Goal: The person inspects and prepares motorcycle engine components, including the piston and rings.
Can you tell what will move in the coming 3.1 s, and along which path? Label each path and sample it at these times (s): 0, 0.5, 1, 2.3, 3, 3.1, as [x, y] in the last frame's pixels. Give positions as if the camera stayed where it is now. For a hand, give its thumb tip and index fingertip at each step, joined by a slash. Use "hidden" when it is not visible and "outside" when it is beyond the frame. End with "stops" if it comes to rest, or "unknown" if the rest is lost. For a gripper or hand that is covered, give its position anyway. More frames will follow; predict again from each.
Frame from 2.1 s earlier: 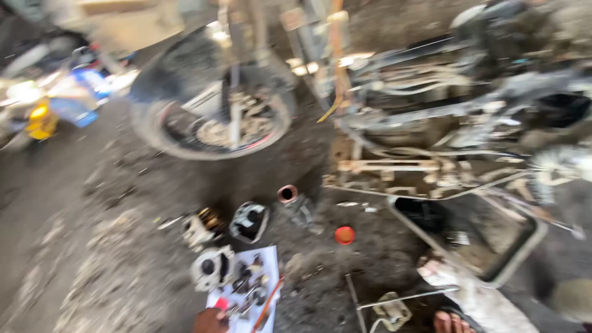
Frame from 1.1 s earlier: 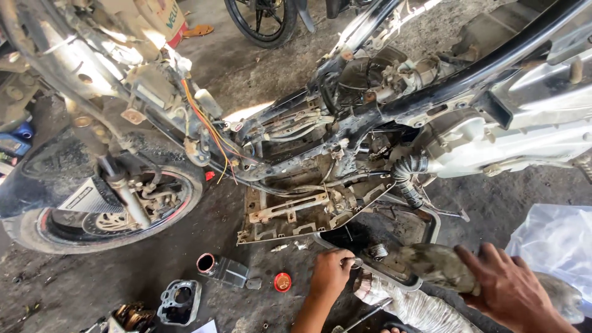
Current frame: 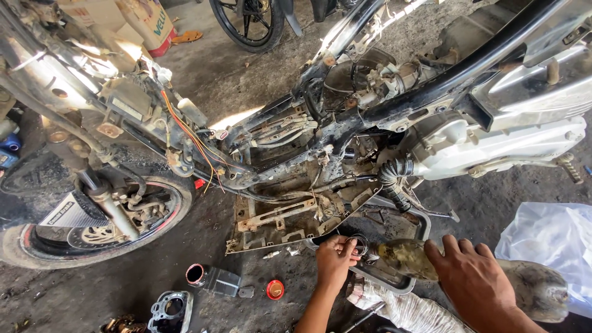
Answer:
dirty plastic bottle: [476, 275] [472, 276] [465, 281] [481, 264] [452, 257] [452, 257]
set of thin metal piston rings: [358, 248] [356, 257] [344, 254] [282, 290] outside [242, 326]
left hand: [356, 244]/[355, 243] [355, 254]/[353, 250] [352, 260]/[349, 258] [282, 287]/[280, 284] [248, 329]/[250, 320] [235, 321]/[237, 312]
right hand: [447, 279]/[429, 242] [445, 283]/[428, 243] [442, 280]/[423, 251] [453, 328]/[445, 311] [382, 313]/[397, 305] [385, 317]/[401, 309]

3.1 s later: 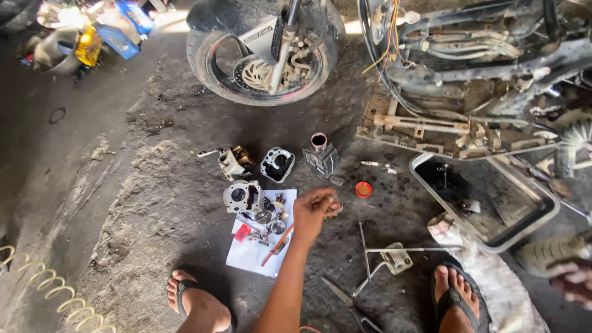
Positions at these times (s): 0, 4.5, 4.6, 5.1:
set of thin metal piston rings: [334, 205] [391, 182] [370, 176] [337, 192]
left hand: [331, 199]/[334, 193] [377, 184]/[389, 180] [356, 184]/[368, 181] [262, 223]/[267, 220]

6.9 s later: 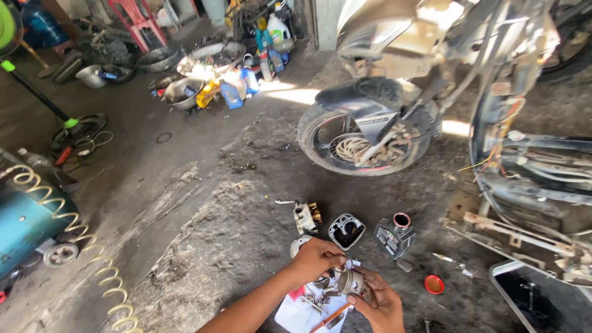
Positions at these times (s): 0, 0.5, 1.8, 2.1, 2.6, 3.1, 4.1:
set of thin metal piston rings: [342, 263] hidden [440, 274] [431, 278] [429, 272] [428, 266] [438, 258]
silver metal piston: [351, 282] [417, 285] [409, 284] [422, 303] [420, 296] [419, 292] [434, 276]
left hand: [343, 260]/[345, 259] [405, 255]/[410, 253] [396, 250]/[405, 263] [422, 276]/[421, 276] [421, 268]/[417, 269] [415, 259]/[417, 264] [399, 249]/[431, 260]
right hand: [351, 299]/[356, 271] [404, 291]/[405, 252] [468, 272]/[447, 255] [453, 272]/[439, 256] [445, 270]/[443, 253] [445, 267]/[438, 262] [453, 267]/[450, 264]

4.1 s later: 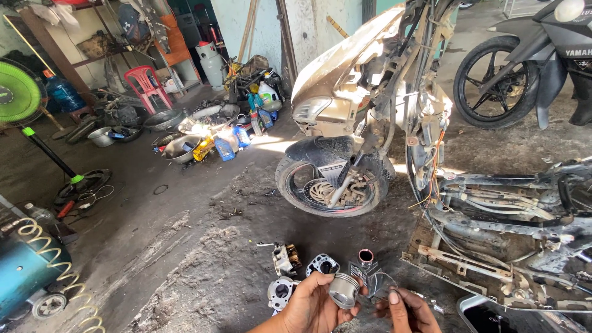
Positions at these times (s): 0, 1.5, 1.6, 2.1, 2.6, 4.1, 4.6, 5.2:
set of thin metal piston rings: [383, 286] [367, 292] [367, 292] [362, 291] [367, 294] hidden hidden hidden
silver metal piston: [343, 290] [355, 293] [356, 294] [354, 292] [357, 295] [377, 300] [380, 306] [364, 300]
left hand: [330, 273]/[358, 283] [342, 277]/[359, 277] [343, 278]/[359, 275] [348, 285]/[357, 272] [344, 280]/[364, 285] [367, 308]/[369, 281] [366, 313]/[372, 293] [377, 311]/[370, 280]
right hand: [395, 293]/[394, 292] [371, 306]/[375, 301] [370, 307]/[373, 301] [369, 308]/[368, 300] [363, 311]/[374, 299] [384, 308]/[394, 299] unknown

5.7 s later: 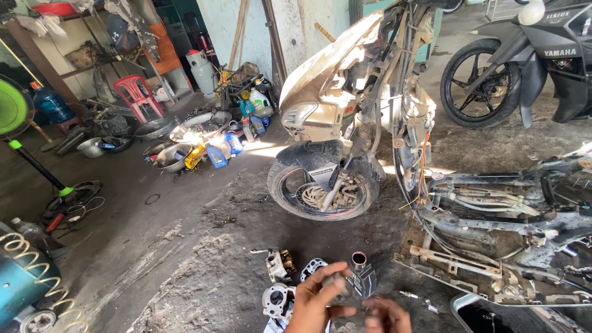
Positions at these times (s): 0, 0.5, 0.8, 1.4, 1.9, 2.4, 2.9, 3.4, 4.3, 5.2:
set of thin metal piston rings: [367, 310] [368, 310] [362, 290] [362, 307] [366, 295] [367, 293] [375, 294] [353, 288] [363, 299] [359, 292]
silver metal piston: [339, 290] [335, 311] [331, 302] [337, 316] [327, 297] [326, 294] [324, 291] [327, 299] [333, 305] [335, 305]
left hand: [339, 279]/[345, 269] [357, 304]/[353, 301] [349, 289]/[346, 288] [352, 292]/[355, 302] [348, 288]/[347, 293] [346, 288]/[344, 291] [342, 282]/[341, 285] [336, 275]/[338, 280] [348, 288]/[349, 294] [347, 280]/[348, 287]
right hand: [374, 313]/[377, 299] [391, 299]/[391, 279] [374, 297]/[375, 286] [371, 296]/[370, 289] [377, 294]/[371, 292] [378, 294]/[374, 293] [385, 293]/[384, 293] [366, 298]/[366, 291] [363, 308]/[364, 299] [370, 303]/[370, 294]

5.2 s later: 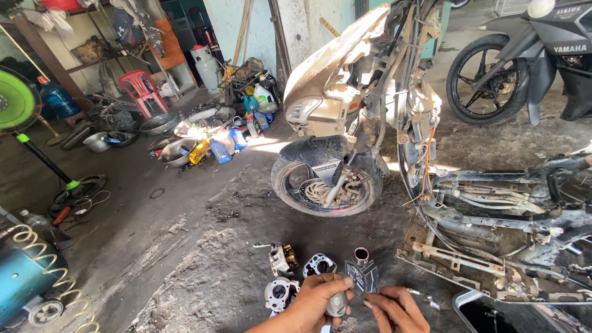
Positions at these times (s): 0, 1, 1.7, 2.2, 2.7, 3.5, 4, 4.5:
set of thin metal piston rings: [361, 290] hidden hidden [385, 297] [367, 288] stops
silver metal piston: [336, 302] [347, 284] [343, 298] [350, 286] [353, 280] stops
left hand: [348, 278]/[349, 285] [332, 284]/[354, 263] [323, 289]/[366, 274] [338, 279]/[360, 265] [352, 296]/[350, 264] stops

